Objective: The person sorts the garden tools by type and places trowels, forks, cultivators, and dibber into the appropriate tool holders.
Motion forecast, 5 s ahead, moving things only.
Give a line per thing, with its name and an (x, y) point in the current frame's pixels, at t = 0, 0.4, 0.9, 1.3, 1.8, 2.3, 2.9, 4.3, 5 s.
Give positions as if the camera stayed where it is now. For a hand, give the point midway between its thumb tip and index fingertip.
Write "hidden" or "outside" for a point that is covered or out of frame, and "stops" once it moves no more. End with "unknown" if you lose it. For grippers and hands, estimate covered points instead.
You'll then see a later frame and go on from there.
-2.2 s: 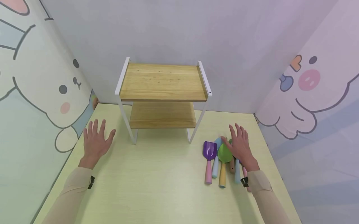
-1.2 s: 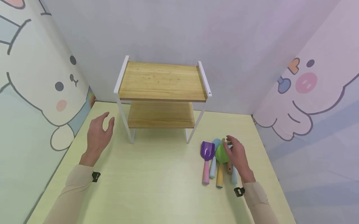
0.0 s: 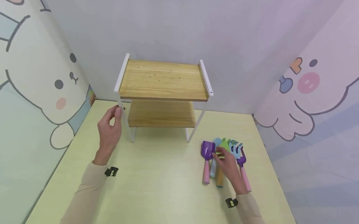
purple shovel with pink handle: (207, 160) (207, 160) (207, 160) (206, 160) (205, 160) (205, 160) (207, 160) (209, 153) (208, 149)
right hand: (215, 153) (211, 158) (207, 165) (205, 170) (208, 171) (207, 170) (210, 170) (213, 166) (213, 162)

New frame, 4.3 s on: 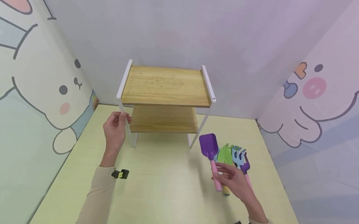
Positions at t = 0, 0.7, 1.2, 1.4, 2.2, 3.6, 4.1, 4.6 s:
purple shovel with pink handle: (212, 159) (211, 155) (208, 149) (206, 146) (199, 133) (186, 106) (179, 99) (172, 94)
right hand: (216, 173) (215, 168) (212, 163) (211, 160) (204, 147) (191, 116) (183, 107) (175, 101)

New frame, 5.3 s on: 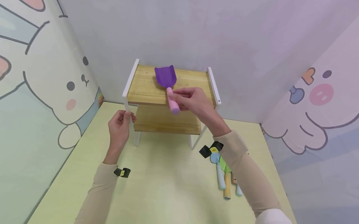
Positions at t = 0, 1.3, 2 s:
purple shovel with pink handle: (169, 88) (158, 83) (155, 80)
right hand: (169, 94) (156, 86) (151, 83)

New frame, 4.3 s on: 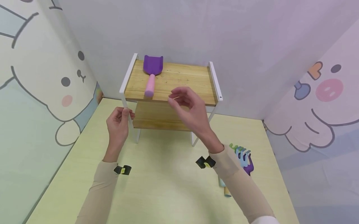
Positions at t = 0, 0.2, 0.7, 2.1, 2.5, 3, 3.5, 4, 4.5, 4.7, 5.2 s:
right hand: (170, 97) (173, 101) (179, 114) (198, 142) (202, 147) (204, 153) (207, 159) (212, 163) (218, 167) (220, 169) (223, 172)

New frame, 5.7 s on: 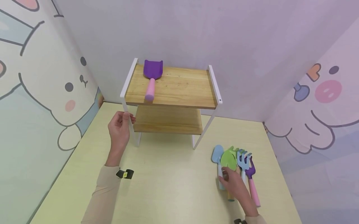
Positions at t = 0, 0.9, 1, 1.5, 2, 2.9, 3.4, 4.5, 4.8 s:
light blue trowel: (219, 166) (217, 165) (216, 164) (215, 164) (217, 163) (219, 161) (218, 159) (213, 151) (212, 147)
right hand: (222, 176) (220, 174) (220, 175) (219, 175) (220, 175) (222, 176) (222, 174) (218, 165) (217, 162)

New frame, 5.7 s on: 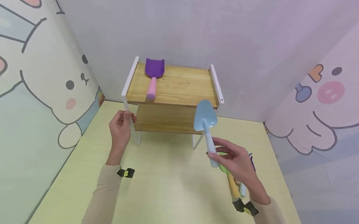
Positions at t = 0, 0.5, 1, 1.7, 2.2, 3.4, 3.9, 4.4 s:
light blue trowel: (208, 133) (203, 122) (198, 113) (193, 103) (190, 96) (183, 84) (181, 82) (179, 81)
right hand: (212, 150) (207, 140) (202, 131) (196, 118) (191, 110) (182, 93) (179, 88) (176, 87)

